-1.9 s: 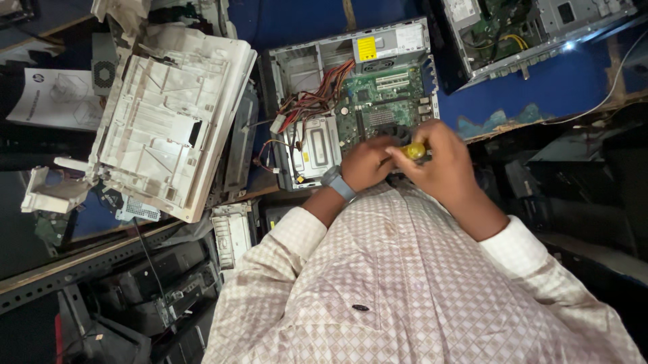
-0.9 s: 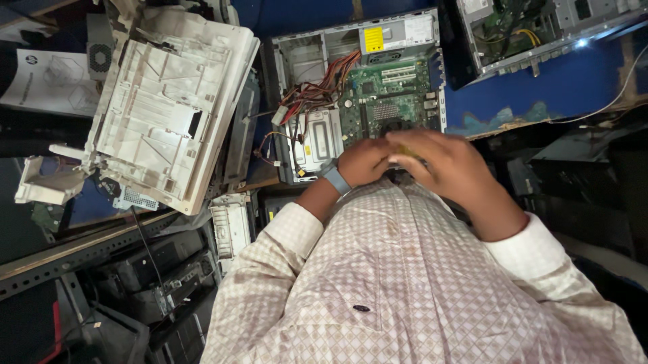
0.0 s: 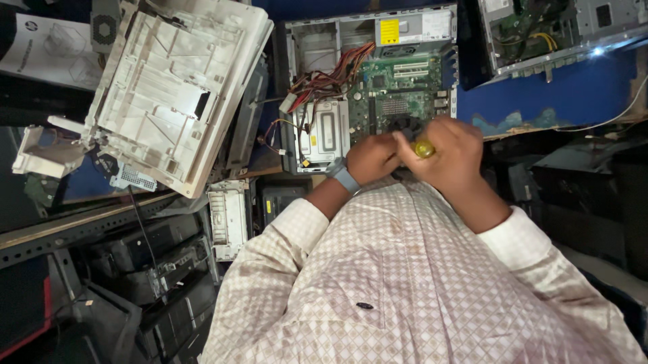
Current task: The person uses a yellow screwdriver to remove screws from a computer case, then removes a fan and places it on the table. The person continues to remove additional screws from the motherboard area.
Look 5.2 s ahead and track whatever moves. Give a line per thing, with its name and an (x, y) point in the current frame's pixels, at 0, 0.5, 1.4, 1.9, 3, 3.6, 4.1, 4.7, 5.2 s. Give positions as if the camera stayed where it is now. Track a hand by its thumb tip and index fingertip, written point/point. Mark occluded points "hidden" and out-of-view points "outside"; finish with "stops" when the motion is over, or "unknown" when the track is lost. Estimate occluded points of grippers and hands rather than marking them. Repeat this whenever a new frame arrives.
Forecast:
yellow-handled screwdriver: (422, 149) (430, 151) (408, 146) (417, 154) (410, 157) (412, 151) (414, 149) (424, 146) (416, 144)
left hand: (404, 160)/(402, 153) (405, 164)/(412, 155) (399, 157)/(405, 147) (402, 162)/(408, 148) (401, 156)/(410, 148) (405, 155)/(412, 146) (406, 157)/(409, 149) (413, 153)/(420, 144) (405, 156)/(415, 148)
right hand: (394, 134)/(431, 146) (403, 152)/(430, 145) (384, 146)/(415, 138) (403, 163)/(418, 144) (409, 170)/(398, 149) (413, 171)/(407, 148) (407, 170)/(404, 140) (424, 164)/(422, 133) (420, 169)/(421, 136)

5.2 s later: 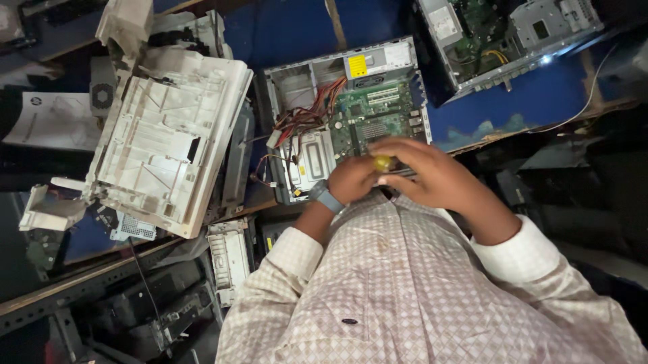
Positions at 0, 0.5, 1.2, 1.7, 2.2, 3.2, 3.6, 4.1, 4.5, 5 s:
yellow-handled screwdriver: (383, 162) (373, 172) (374, 164) (374, 161) (368, 171) (364, 172) (389, 169) (414, 153) (407, 156) (418, 153)
left hand: (379, 175)/(387, 166) (374, 180)/(378, 169) (371, 178)/(376, 169) (369, 179)/(376, 166) (366, 182)/(370, 174) (371, 182)/(372, 172) (386, 182)/(387, 170) (401, 168)/(402, 160) (396, 171)/(405, 159) (405, 168)/(408, 156)
right hand: (383, 185)/(379, 155) (361, 174)/(390, 167) (366, 174)/(379, 152) (374, 178)/(376, 153) (378, 190)/(370, 166) (372, 187)/(365, 163) (396, 186)/(390, 162) (419, 168)/(420, 145) (416, 170)/(411, 147) (407, 160)/(429, 141)

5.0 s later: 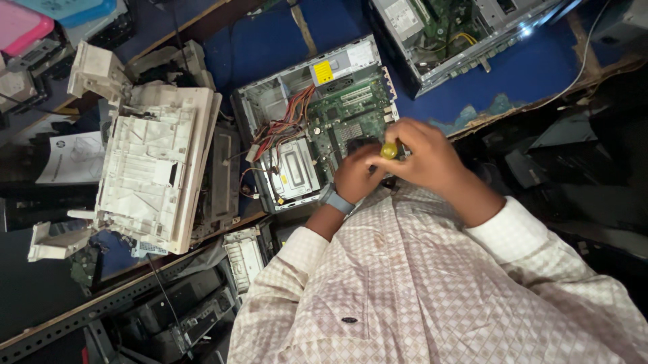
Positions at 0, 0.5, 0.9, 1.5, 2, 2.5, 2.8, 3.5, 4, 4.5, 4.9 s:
yellow-handled screwdriver: (389, 151) (385, 155) (382, 157) (381, 158) (382, 163) (382, 163) (385, 159) (387, 158) (396, 158) (383, 166) (379, 165)
left hand: (385, 166)/(386, 154) (383, 168)/(387, 156) (379, 167)/(381, 161) (377, 167)/(379, 163) (380, 167)/(382, 158) (382, 169)/(388, 162) (384, 169)/(386, 160) (385, 171)/(385, 159) (385, 170)/(392, 158) (383, 172)/(386, 168) (382, 173)/(382, 161)
right hand: (371, 161)/(390, 139) (374, 170)/(381, 146) (383, 168)/(365, 144) (377, 170)/(365, 149) (381, 179)/(372, 161) (368, 181)/(368, 156) (374, 174)/(386, 148) (369, 164)/(389, 147) (379, 166)/(392, 146) (388, 175)/(371, 151) (367, 174)/(386, 161)

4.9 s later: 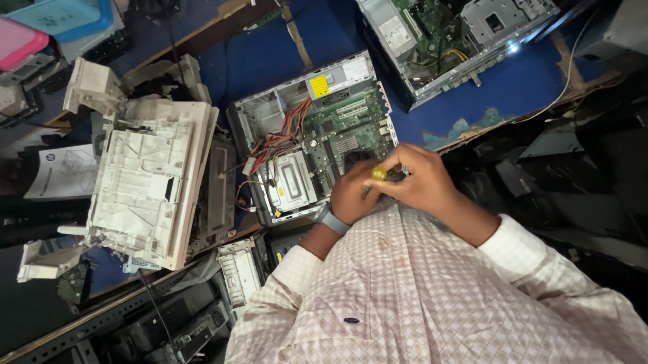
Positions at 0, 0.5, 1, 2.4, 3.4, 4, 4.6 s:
yellow-handled screwdriver: (379, 174) (396, 192) (420, 180) (419, 166) (403, 187) (402, 184) (402, 191)
left hand: (381, 182)/(382, 170) (383, 193)/(391, 181) (407, 189)/(413, 174) (411, 180)/(412, 173) (404, 196)/(403, 183) (401, 192)/(401, 181) (405, 198)/(403, 185)
right hand: (368, 182)/(386, 170) (394, 204)/(370, 193) (399, 189)/(417, 174) (431, 177)/(417, 160) (411, 204)/(414, 179) (405, 196)/(409, 173) (408, 201)/(399, 185)

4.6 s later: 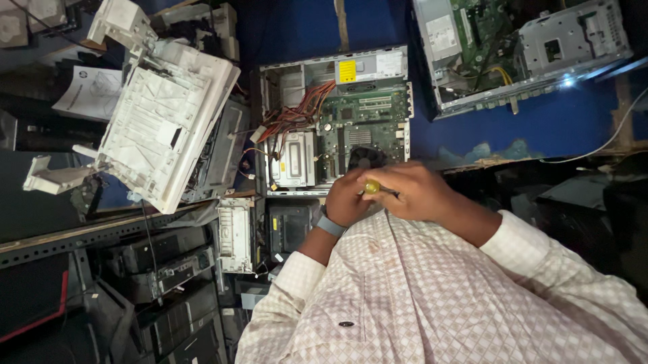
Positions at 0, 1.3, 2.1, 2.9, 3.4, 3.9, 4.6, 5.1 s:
yellow-handled screwdriver: (372, 186) (383, 131) (377, 137) (367, 135) (373, 130) (374, 120) (384, 133) (386, 123)
left hand: (379, 194)/(379, 180) (384, 145)/(386, 133) (373, 149)/(379, 142) (364, 145)/(367, 141) (369, 145)/(377, 137) (373, 138)/(375, 133) (377, 145)/(381, 139) (378, 141)/(377, 134)
right hand: (368, 197)/(364, 179) (381, 143)/(373, 117) (373, 148)/(360, 131) (348, 144)/(348, 117) (343, 148)/(343, 118) (346, 122)/(369, 107) (350, 128)/(373, 119) (355, 115)/(386, 114)

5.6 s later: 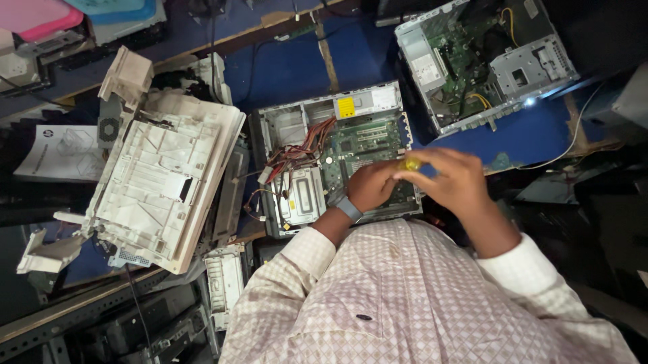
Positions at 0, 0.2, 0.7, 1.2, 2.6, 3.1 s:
yellow-handled screwdriver: (410, 164) (406, 165) (412, 159) (402, 160) (363, 164) (363, 166)
left hand: (398, 178)/(405, 167) (396, 177)/(399, 170) (398, 175)/(401, 166) (394, 174)/(398, 166) (362, 176)/(359, 171) (359, 179)/(363, 172)
right hand: (398, 172)/(408, 149) (385, 168)/(410, 161) (390, 161)/(419, 154) (395, 171)/(400, 148) (354, 176)/(344, 152) (352, 176)/(344, 155)

